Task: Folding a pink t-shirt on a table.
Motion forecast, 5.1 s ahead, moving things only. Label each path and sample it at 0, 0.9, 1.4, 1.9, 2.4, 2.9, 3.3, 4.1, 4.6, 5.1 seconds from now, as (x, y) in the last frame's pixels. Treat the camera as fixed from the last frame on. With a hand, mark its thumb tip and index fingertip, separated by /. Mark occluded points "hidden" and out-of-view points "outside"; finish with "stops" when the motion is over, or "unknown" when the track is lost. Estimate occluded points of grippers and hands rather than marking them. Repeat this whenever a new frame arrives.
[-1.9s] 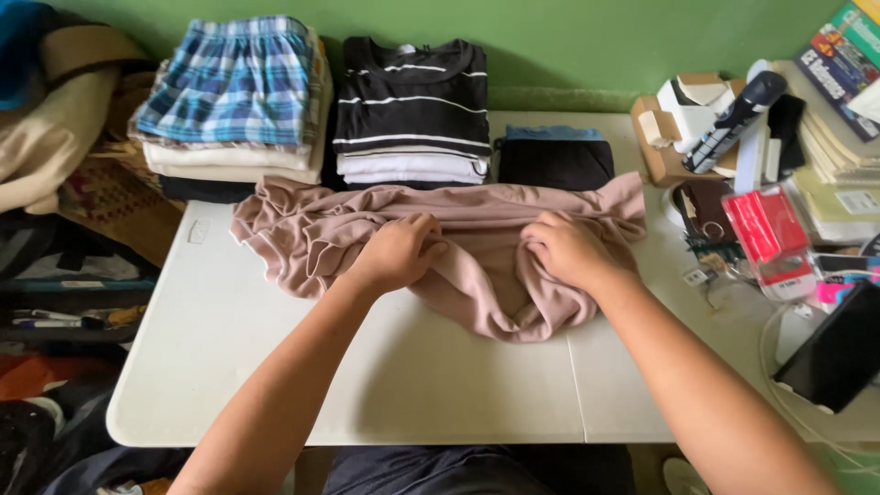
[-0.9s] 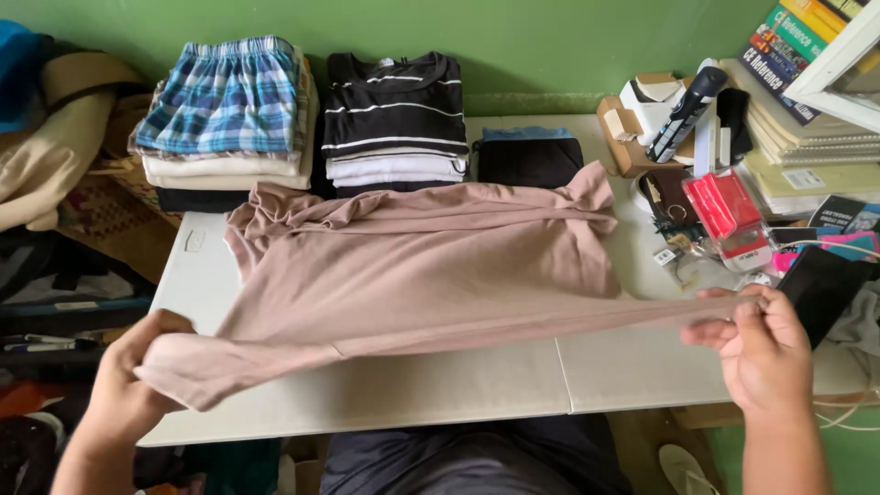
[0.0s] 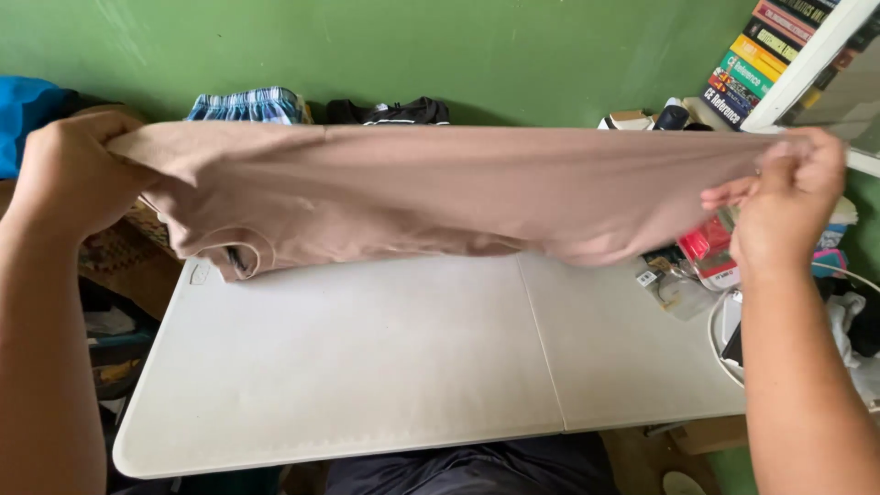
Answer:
pink t-shirt: (440, 193) (416, 211) (414, 298) (425, 243) (408, 213) (426, 335) (418, 290) (424, 295) (420, 271) (427, 220)
left hand: (161, 173)/(142, 146) (144, 193)/(139, 175) (173, 393)/(190, 358) (172, 214)/(194, 205) (148, 196)/(154, 174) (120, 486)/(132, 441) (197, 265)/(207, 257) (171, 341)/(181, 338) (154, 256)/(185, 265) (139, 155)/(168, 174)
right hand: (758, 143)/(757, 145) (737, 169)/(739, 154) (726, 339)/(713, 330) (695, 197)/(689, 208) (742, 186)/(737, 187) (755, 368)/(744, 366) (631, 251)/(598, 269) (651, 300)/(645, 298) (661, 240)/(651, 239) (694, 159)/(676, 158)

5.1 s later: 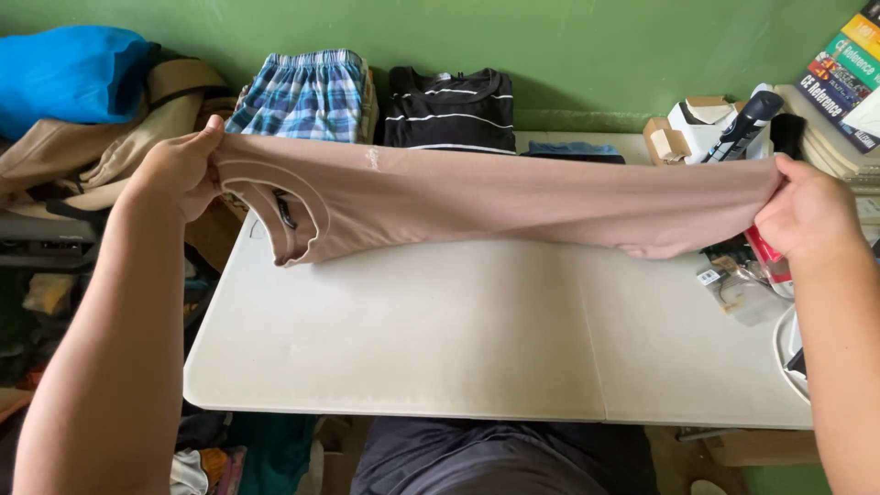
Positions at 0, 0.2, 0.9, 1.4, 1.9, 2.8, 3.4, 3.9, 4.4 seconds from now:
pink t-shirt: (481, 199) (482, 200) (474, 189) (478, 192) (476, 198) (470, 196) (472, 200) (473, 253) (467, 176)
left hand: (215, 115)/(239, 137) (224, 110)/(240, 130) (206, 115)/(206, 110) (209, 128)/(225, 122) (224, 134)/(231, 130) (192, 126)/(208, 121) (224, 167)/(227, 149) (186, 258)/(193, 257) (152, 106)/(158, 105)
right hand: (781, 155)/(759, 152) (769, 142)/(762, 141) (785, 128)/(775, 128) (777, 130)/(764, 136) (765, 141)/(755, 148) (742, 165)/(733, 156) (756, 165)/(757, 158) (811, 274)/(806, 276) (820, 163)/(821, 151)

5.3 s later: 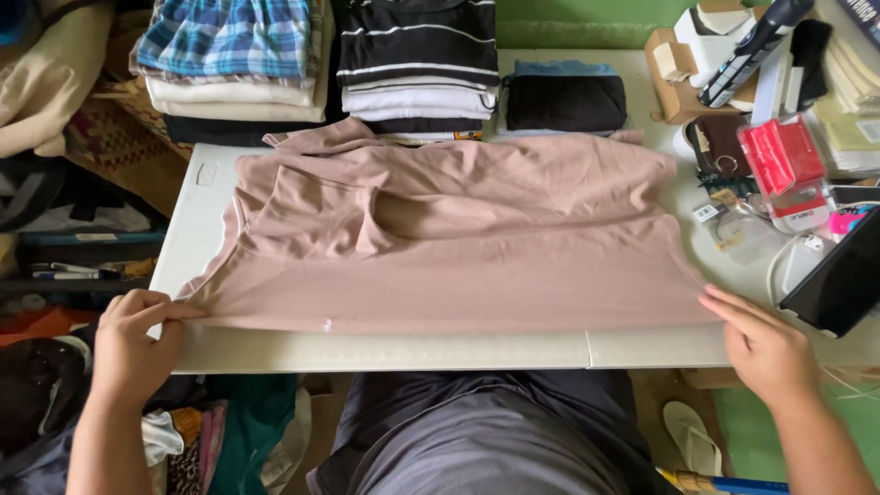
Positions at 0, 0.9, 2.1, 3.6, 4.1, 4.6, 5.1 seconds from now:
pink t-shirt: (454, 234) (458, 245) (445, 253) (435, 255) (451, 242) (449, 246) (447, 248)
left hand: (176, 320)/(194, 311) (428, 255)/(438, 249) (431, 248)/(410, 256) (430, 251)/(405, 256) (466, 281)/(468, 269) (482, 323)/(482, 264) (416, 320)/(426, 268)
right hand: (728, 317)/(705, 295) (516, 261)/(520, 246) (676, 235)/(688, 235) (701, 286)/(717, 298) (560, 282)/(564, 265) (613, 283)/(629, 240) (626, 287)/(672, 247)

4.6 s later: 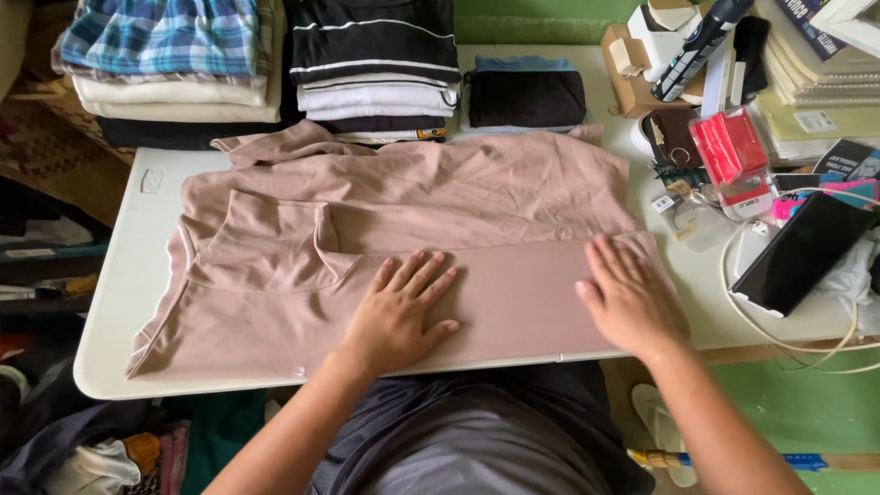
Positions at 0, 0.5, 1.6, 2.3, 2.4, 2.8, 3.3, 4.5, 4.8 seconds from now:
pink t-shirt: (419, 252) (417, 254) (423, 253) (435, 262) (434, 263) (427, 267) (447, 253) (444, 246) (448, 245)
left hand: (455, 326)/(452, 267) (389, 327)/(396, 274) (391, 254)/(363, 252) (179, 321)/(176, 314) (173, 332)/(143, 340) (172, 330)/(133, 352) (272, 204)/(237, 207) (278, 165)/(270, 164) (259, 170)/(252, 174)
right hand: (581, 279)/(593, 237) (594, 282)/(635, 241) (460, 250)/(468, 249) (373, 312)/(370, 291) (350, 339)/(345, 288) (348, 341)/(348, 274) (323, 214)/(347, 199) (362, 206)/(370, 211) (358, 211)/(366, 213)

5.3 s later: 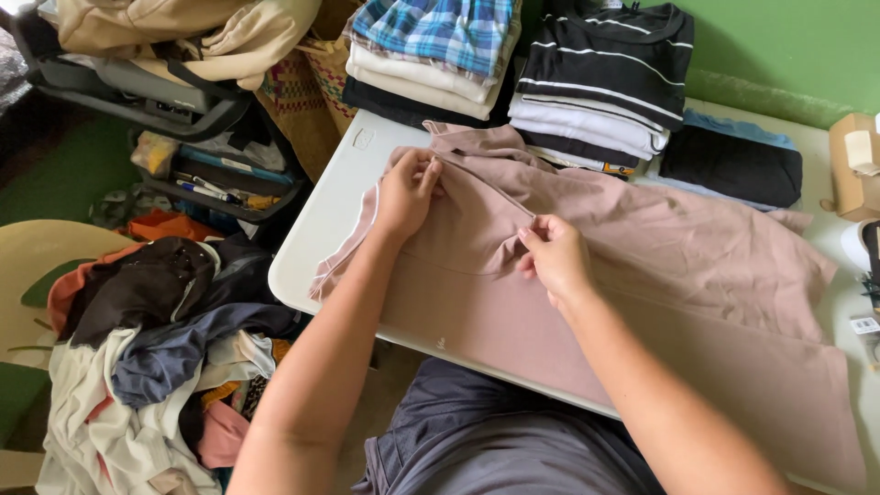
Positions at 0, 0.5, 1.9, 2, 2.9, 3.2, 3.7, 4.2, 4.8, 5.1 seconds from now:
pink t-shirt: (591, 282) (587, 279) (578, 282) (578, 282) (569, 274) (569, 274) (572, 284) (561, 298) (555, 294) (547, 286)
left hand: (436, 163)/(434, 164) (352, 277)/(361, 268) (439, 300)/(414, 233) (439, 302)/(412, 233) (512, 345)/(523, 287) (515, 341)/(518, 276) (353, 249)/(316, 249) (341, 256)/(303, 267) (581, 197)/(580, 174) (565, 175)/(568, 158)
right hand: (522, 230)/(522, 232) (490, 314)/(488, 308) (461, 327)/(474, 267) (492, 322)/(508, 272) (713, 362)/(749, 325) (772, 379)/(808, 345) (809, 397)/(843, 416) (817, 415)/(838, 432) (781, 226)/(772, 219) (756, 217)/(749, 202)

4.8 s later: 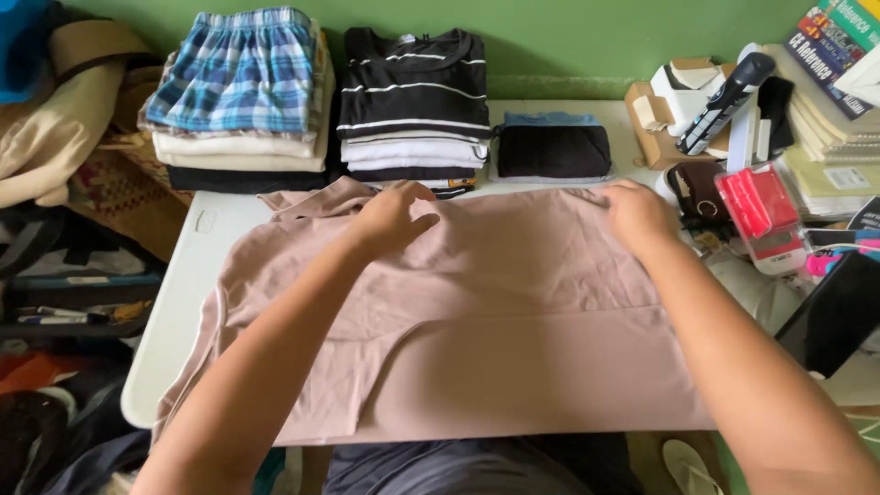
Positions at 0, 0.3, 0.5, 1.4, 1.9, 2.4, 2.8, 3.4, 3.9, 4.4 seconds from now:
pink t-shirt: (447, 313) (437, 310) (440, 308) (462, 295) (454, 304) (454, 290) (452, 273) (454, 311) (435, 318) (438, 322)
left hand: (435, 219)/(429, 198) (423, 198)/(421, 182) (428, 200)/(416, 185) (348, 196)/(329, 176) (264, 196)/(265, 189) (255, 156)/(261, 151) (247, 155)/(244, 128) (221, 298)/(235, 282) (350, 355)/(357, 302) (398, 355)/(408, 347)
right hand: (610, 197)/(603, 192) (594, 191)/(585, 179) (598, 191)/(593, 181) (648, 178)/(651, 180) (666, 181)/(671, 179) (655, 161)/(658, 156) (675, 153)/(678, 144) (713, 327)/(709, 314) (681, 284)/(695, 280) (672, 247)/(682, 256)

